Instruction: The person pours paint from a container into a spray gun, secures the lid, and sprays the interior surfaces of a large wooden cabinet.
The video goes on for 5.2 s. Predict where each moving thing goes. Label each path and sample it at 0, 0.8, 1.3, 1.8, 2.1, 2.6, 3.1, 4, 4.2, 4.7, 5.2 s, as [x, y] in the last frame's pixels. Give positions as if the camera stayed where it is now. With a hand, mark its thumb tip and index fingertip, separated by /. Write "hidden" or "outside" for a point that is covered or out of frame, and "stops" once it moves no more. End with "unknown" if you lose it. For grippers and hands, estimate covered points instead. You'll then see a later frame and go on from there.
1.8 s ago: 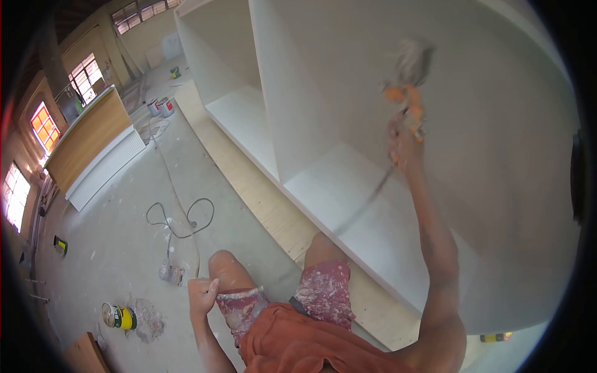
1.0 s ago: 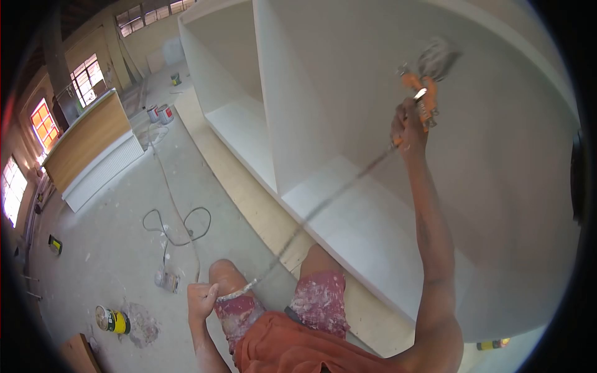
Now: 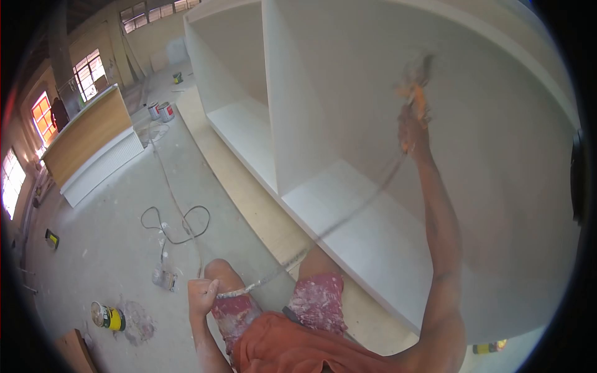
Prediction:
orange spray gun with metal cup: [416, 95] [420, 88] [412, 96] [393, 139] [418, 97] [392, 138] [437, 74] [422, 86] [398, 130] [435, 74] [415, 101]
paint-spattered air hose: [317, 241] [317, 230] [326, 241] [343, 276] [324, 243] [347, 278] [316, 216] [325, 232] [345, 272] [317, 212] [333, 250]
left hand: [218, 282]/[208, 294] [223, 280]/[215, 291] [224, 282]/[218, 292] [224, 282]/[218, 292] [225, 282]/[218, 293] [225, 283]/[217, 294] [231, 276]/[223, 288] [233, 276]/[227, 288] [230, 281]/[224, 293] [235, 273]/[230, 284] [235, 279]/[230, 290]
right hand: [403, 108]/[402, 116] [408, 101]/[406, 108] [406, 109]/[402, 115] [390, 149]/[392, 158] [409, 109]/[408, 116] [387, 149]/[393, 159] [422, 84]/[419, 94] [416, 97]/[412, 102] [392, 137]/[397, 148] [423, 79]/[422, 87] [409, 107]/[407, 116]

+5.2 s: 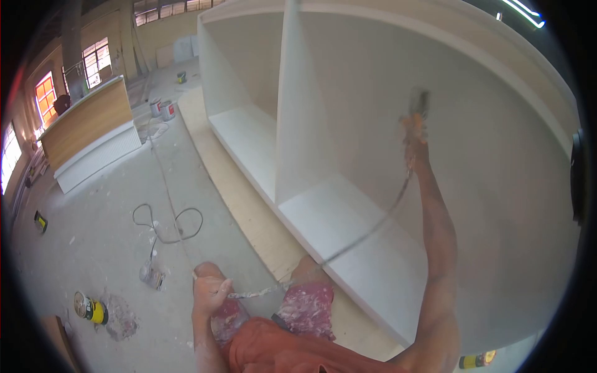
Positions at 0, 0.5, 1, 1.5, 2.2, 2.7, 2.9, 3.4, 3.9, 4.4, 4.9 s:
orange spray gun with metal cup: [416, 122] [402, 144] [451, 96] [433, 110] [397, 174] [427, 207] [400, 244] [370, 244] [403, 250] [450, 279] [496, 181]
paint-spattered air hose: [328, 260] [334, 271] [315, 213] [321, 248] [310, 294] [294, 304] [277, 309] [293, 302] [295, 290] [297, 294] [300, 314]
left hand: [230, 283]/[224, 293] [232, 279]/[223, 289] [235, 274]/[228, 284] [228, 276]/[220, 289] [201, 299]/[195, 310] [187, 292]/[179, 301] [176, 278]/[171, 292] [214, 258]/[210, 272] [248, 234]/[241, 245] [280, 234]/[266, 242] [264, 239]/[249, 248]
right hand: [409, 128]/[407, 137] [398, 148]/[400, 159] [440, 97]/[437, 93] [427, 115]/[423, 122] [384, 186]/[383, 190] [413, 223]/[409, 218] [392, 262]/[393, 253] [360, 263]/[361, 258] [387, 262]/[389, 262] [428, 293]/[424, 294] [489, 193]/[479, 196]

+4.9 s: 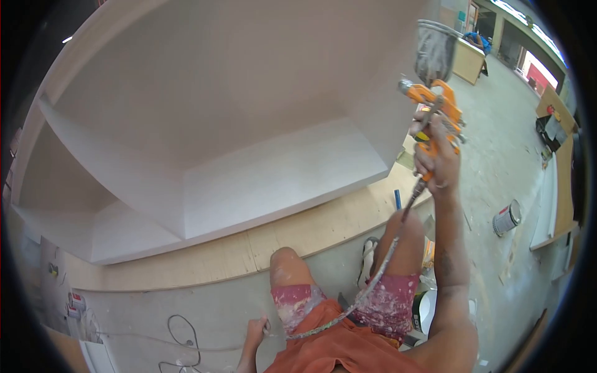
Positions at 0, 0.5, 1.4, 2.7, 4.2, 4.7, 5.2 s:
orange spray gun with metal cup: [435, 93] [392, 137] [375, 163] [379, 163] [385, 167] [387, 167] [395, 164]
paint-spattered air hose: [354, 307] [356, 281] [351, 281] [354, 288] hidden [347, 290] [349, 288]
left hand: [264, 317]/[268, 331] [298, 322]/[287, 334] [304, 321]/[292, 334] stops
right hand: [439, 117]/[419, 120] [387, 159]/[383, 157] [376, 193]/[371, 178] [387, 193]/[378, 188] [344, 186]/[341, 184] [353, 191]/[351, 190] [369, 195]/[368, 195]

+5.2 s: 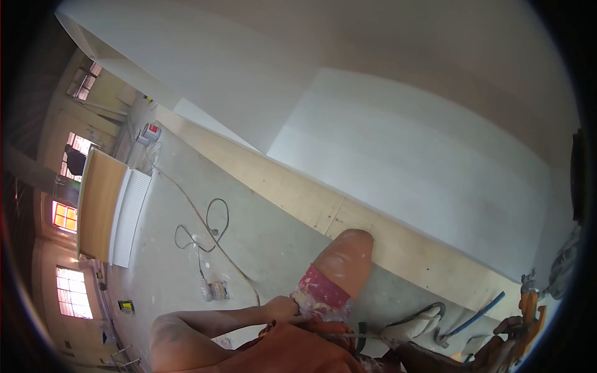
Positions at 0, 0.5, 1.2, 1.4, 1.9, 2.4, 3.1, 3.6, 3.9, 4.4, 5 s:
orange spray gun with metal cup: [535, 300] [535, 301] [535, 311] [535, 315] [530, 326] [531, 326] [532, 323] [532, 324] [530, 318] [451, 369] outside
paint-spattered air hose: [368, 336] [374, 339] [381, 342] [387, 341] [385, 337] [385, 334] [377, 343] [378, 339] [375, 340] outside outside
left hand: [306, 319]/[288, 318] [306, 318]/[286, 315] [303, 319]/[286, 312] [297, 316]/[301, 312] [298, 312]/[302, 307] [301, 311]/[303, 307] [305, 318]/[296, 313] [301, 321]/[300, 317] [304, 316]/[306, 312] [425, 357]/[437, 336] outside/[287, 367]
right hand: [488, 302]/[487, 295] [499, 327]/[500, 318] [503, 346]/[499, 333] [505, 349]/[507, 331] [501, 352]/[502, 334] [502, 351]/[501, 334] [503, 350]/[499, 335] [503, 351]/[493, 339] [504, 345]/[492, 337] outside outside

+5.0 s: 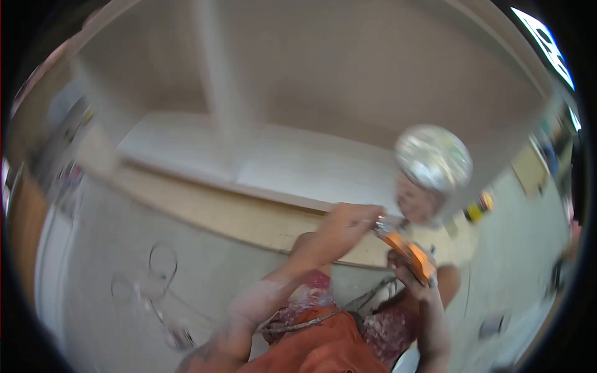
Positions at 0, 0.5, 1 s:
orange spray gun with metal cup: [410, 226] [379, 226] [369, 247]
left hand: [377, 213]/[369, 223] [353, 212]/[351, 229] [339, 219]/[341, 241]
right hand: [392, 272]/[392, 252] [367, 269]/[373, 250] [346, 283]/[354, 269]

